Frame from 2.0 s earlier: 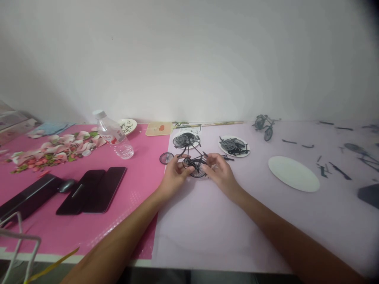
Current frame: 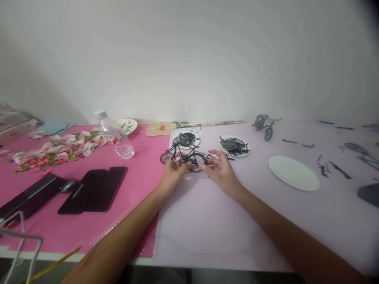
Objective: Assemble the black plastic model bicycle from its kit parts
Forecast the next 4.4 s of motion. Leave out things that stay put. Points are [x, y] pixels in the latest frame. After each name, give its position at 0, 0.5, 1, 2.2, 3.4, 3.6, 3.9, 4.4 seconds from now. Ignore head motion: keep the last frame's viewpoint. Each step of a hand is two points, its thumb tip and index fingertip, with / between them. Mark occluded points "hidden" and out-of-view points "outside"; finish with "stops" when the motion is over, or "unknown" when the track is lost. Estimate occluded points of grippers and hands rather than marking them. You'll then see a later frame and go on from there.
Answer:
black model bicycle frame: [185, 156] [185, 153] [179, 151] [172, 147] [184, 156] [180, 152] [176, 148] [175, 149]
black spoked model wheel: [197, 163] [198, 159] [197, 164] [199, 172] stops
left hand: [193, 162]/[185, 155] [195, 159]/[189, 153] [190, 155]/[185, 149] [180, 153]/[177, 148] [189, 162]/[188, 156] [186, 158]/[184, 153] [182, 154]/[180, 149] [182, 154]/[179, 149]
right hand: [202, 165]/[209, 153] [205, 162]/[212, 151] [203, 163]/[210, 153] [203, 166]/[203, 166] [207, 157]/[207, 162] [213, 153]/[213, 157] [221, 150]/[222, 154] [214, 164]/[220, 168]

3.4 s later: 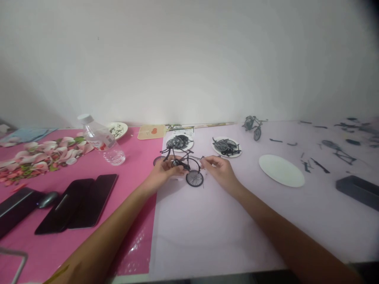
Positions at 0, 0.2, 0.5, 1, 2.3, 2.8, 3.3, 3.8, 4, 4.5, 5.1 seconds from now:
black model bicycle frame: [178, 160] [173, 156] [169, 152] [169, 152] [171, 155] [172, 156] [175, 158] [179, 161] [180, 161] [182, 161] [197, 158]
black spoked model wheel: [194, 178] [194, 178] [194, 178] [194, 178] [194, 177] [195, 170] [193, 167] [195, 164] [196, 164] [196, 166] [207, 163]
left hand: [184, 167]/[182, 160] [180, 162]/[178, 156] [177, 158]/[174, 153] [176, 158]/[173, 152] [180, 160]/[176, 155] [183, 160]/[179, 155] [184, 163]/[180, 157] [188, 166]/[184, 160] [189, 167]/[185, 160] [191, 167]/[187, 160] [190, 169]/[193, 162]
right hand: [202, 160]/[202, 165] [207, 155]/[207, 160] [215, 152]/[216, 156] [209, 167]/[214, 170] [195, 183]/[195, 169] [198, 166]/[202, 164] [197, 167]/[205, 161] [197, 169]/[206, 158] [196, 169]/[203, 158] [195, 169]/[194, 167] [203, 164]/[202, 159]

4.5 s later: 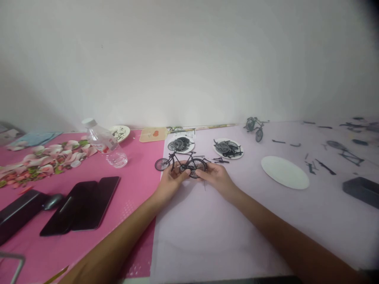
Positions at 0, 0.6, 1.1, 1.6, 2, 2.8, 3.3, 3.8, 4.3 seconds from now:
black model bicycle frame: [183, 163] [197, 160] [186, 162] [183, 161] [182, 161] [185, 163] [180, 160] [173, 153] [173, 153]
black spoked model wheel: [197, 168] [207, 165] [198, 166] [194, 166] [196, 167] [197, 170] [193, 166] [186, 161] [185, 161]
left hand: [192, 169]/[188, 163] [191, 171]/[194, 164] [189, 166]/[194, 168] [187, 167]/[187, 167] [190, 168]/[189, 165] [193, 172]/[191, 165] [186, 166]/[184, 162] [179, 161]/[178, 158] [179, 162]/[177, 157]
right hand: [196, 171]/[196, 169] [204, 166]/[203, 160] [206, 167]/[198, 164] [205, 169]/[193, 166] [206, 163]/[203, 156] [198, 168]/[199, 163] [213, 153]/[215, 149] [218, 155]/[215, 154] [212, 168]/[212, 171]

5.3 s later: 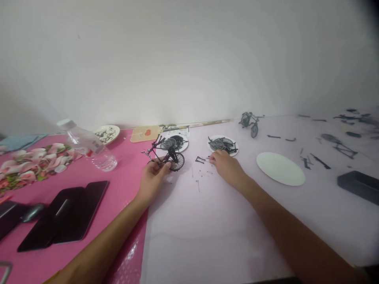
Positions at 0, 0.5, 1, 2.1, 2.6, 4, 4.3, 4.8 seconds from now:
black model bicycle frame: [162, 152] [159, 152] [156, 151] [156, 152] [154, 153] [163, 154] stops
black spoked model wheel: [176, 161] [173, 159] [170, 156] [170, 158] [169, 157] [177, 161] stops
right hand: [212, 159]/[212, 163] [206, 161]/[206, 163] [191, 175]/[192, 169] [203, 177]/[203, 182] [222, 164]/[215, 163] [214, 162]/[216, 164] [213, 161]/[215, 163] [212, 159]/[213, 162]

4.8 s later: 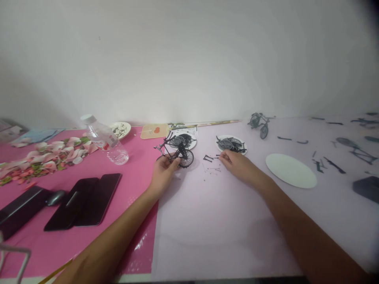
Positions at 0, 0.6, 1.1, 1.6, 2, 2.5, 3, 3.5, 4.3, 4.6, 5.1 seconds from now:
black model bicycle frame: [173, 150] [173, 150] [173, 150] [173, 151] [174, 152] [179, 155] [182, 156] [184, 158] stops
black spoked model wheel: [186, 158] [185, 157] [186, 158] [186, 158] [187, 158] [191, 162] [192, 163] [194, 164] [194, 167] stops
left hand: [181, 158]/[178, 154] [181, 157]/[178, 154] [182, 157]/[178, 154] [181, 157]/[178, 154] [182, 158]/[179, 154] [186, 160]/[184, 158] [188, 162]/[186, 158] [189, 162]/[187, 159] [192, 164]/[189, 160] stops
right hand: [221, 158]/[221, 161] [219, 160]/[220, 164] [217, 167]/[220, 170] [216, 174]/[220, 175] [209, 164]/[212, 168] [198, 169]/[199, 170] [195, 174]/[195, 172] [196, 174]/[195, 172] [197, 172]/[197, 171] [198, 170]/[198, 170] [199, 169]/[202, 167]

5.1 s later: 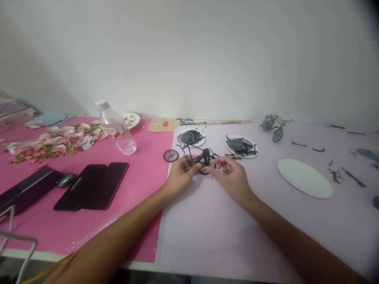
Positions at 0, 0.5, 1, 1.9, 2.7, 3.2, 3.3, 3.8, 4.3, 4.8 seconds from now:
black model bicycle frame: [196, 155] [197, 156] [191, 154] [185, 147] [177, 143] [180, 144] stops
black spoked model wheel: [205, 165] [206, 165] [204, 160] [198, 155] [191, 150] [193, 152] stops
left hand: [204, 163]/[200, 159] [207, 169]/[199, 159] [202, 164]/[194, 155] [197, 159]/[186, 150] [188, 154]/[181, 145] [191, 155]/[184, 148] stops
right hand: [208, 167]/[212, 165] [209, 166]/[211, 165] [224, 154]/[229, 151] [225, 156]/[224, 156] [227, 156]/[224, 158] [217, 170]/[218, 174] [217, 170]/[218, 173] [220, 164]/[220, 167] [218, 166]/[218, 168] [218, 165]/[217, 166]

